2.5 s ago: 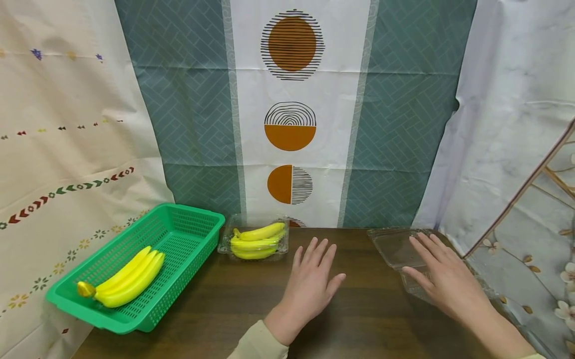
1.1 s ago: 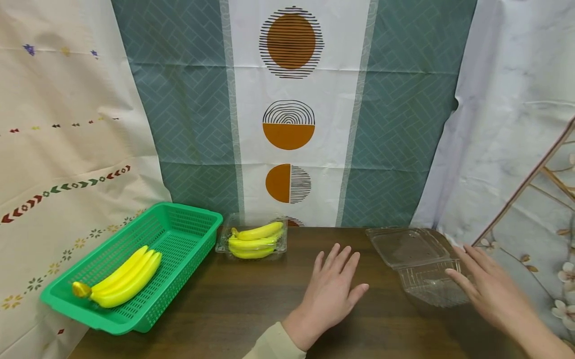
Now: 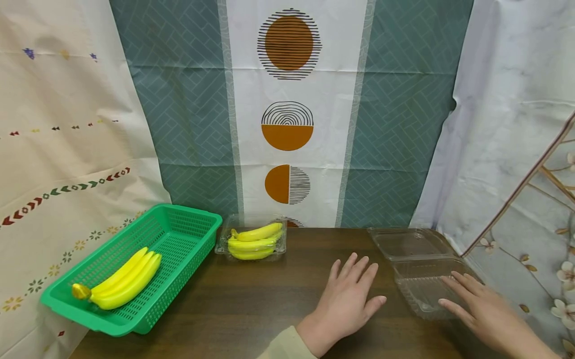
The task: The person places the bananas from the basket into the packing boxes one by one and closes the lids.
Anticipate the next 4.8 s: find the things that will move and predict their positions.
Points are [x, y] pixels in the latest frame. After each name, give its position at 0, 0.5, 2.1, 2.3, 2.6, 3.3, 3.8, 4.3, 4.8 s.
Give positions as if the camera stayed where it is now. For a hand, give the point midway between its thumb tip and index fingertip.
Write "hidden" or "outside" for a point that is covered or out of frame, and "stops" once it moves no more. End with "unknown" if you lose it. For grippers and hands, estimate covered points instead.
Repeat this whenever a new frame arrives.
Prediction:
clear plastic clamshell box: [424, 267] [426, 269] [426, 270] [425, 270] [421, 270] [415, 269] [410, 269] [408, 270] [402, 271]
left hand: [379, 282] [398, 293] [432, 321] [433, 322] [434, 324] [435, 329] [434, 332] [429, 331] [420, 332]

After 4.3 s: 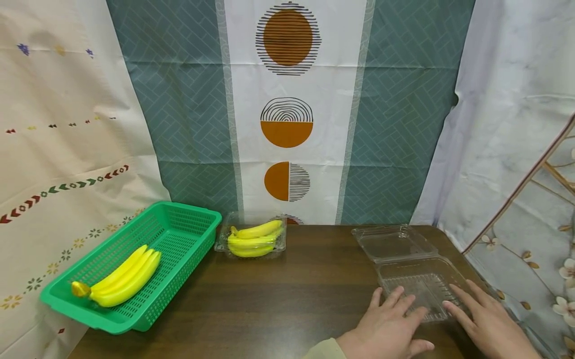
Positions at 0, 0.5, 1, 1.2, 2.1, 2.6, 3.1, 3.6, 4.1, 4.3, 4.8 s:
clear plastic clamshell box: [408, 267] [402, 268] [396, 269] [393, 269] [379, 267] [367, 265] [358, 264] [350, 263] [343, 263] [339, 263] [334, 262]
left hand: [429, 329] [420, 329] [409, 329] [405, 329] [381, 323] unknown
right hand: [446, 294] [441, 295] [433, 293] [428, 292] [409, 291] [397, 288] [384, 287] [376, 287] [368, 285] [365, 285] [357, 286]

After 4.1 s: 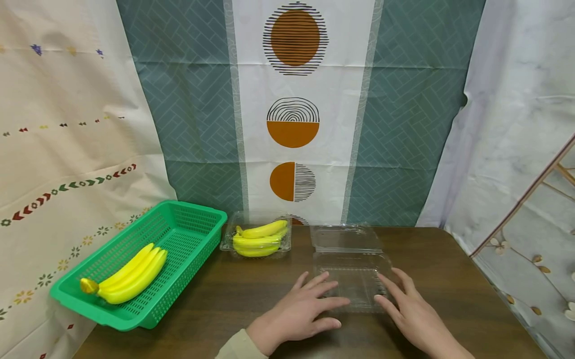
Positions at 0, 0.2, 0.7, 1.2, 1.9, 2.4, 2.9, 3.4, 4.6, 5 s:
clear plastic clamshell box: [349, 264] [345, 264] [339, 263] [336, 263] stops
right hand: [374, 287] [370, 286] [363, 287] [359, 285] [357, 286] [356, 286] [361, 282] stops

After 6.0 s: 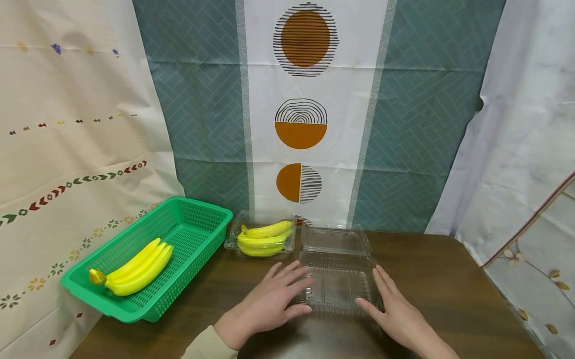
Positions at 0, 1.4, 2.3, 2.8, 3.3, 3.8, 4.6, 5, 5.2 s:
left hand: [310, 295] [237, 254] [178, 245] [162, 246] [153, 248] [151, 250] [155, 252] [156, 255] [155, 257]

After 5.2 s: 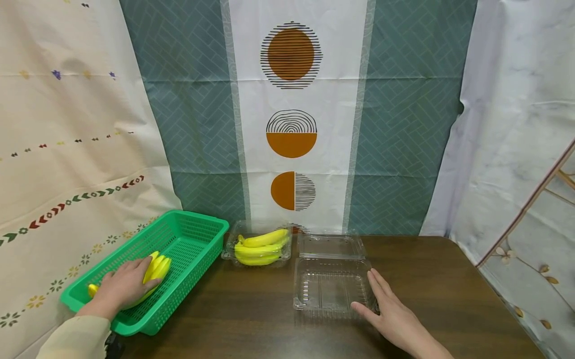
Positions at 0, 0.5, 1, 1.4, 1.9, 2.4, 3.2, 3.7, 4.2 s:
bunch of yellow bananas: [137, 280] [137, 279] [138, 279] [138, 281] [138, 284] [138, 287] [137, 272] [145, 257] [161, 250]
left hand: [153, 269] [153, 271] [151, 279] [155, 279] [158, 281] [159, 282] [160, 264] [168, 249] [183, 243]

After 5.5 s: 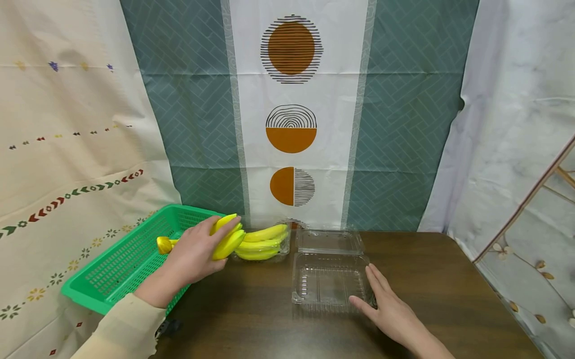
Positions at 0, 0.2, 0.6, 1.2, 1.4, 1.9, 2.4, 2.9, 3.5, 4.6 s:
bunch of yellow bananas: [208, 240] [214, 242] [232, 244] [270, 249] [283, 253] [310, 258] [323, 264] [328, 269] [331, 276] [331, 281]
left hand: [229, 238] [234, 240] [251, 244] [289, 253] [302, 257] [326, 264] [339, 269] [345, 276] [345, 285] [333, 272]

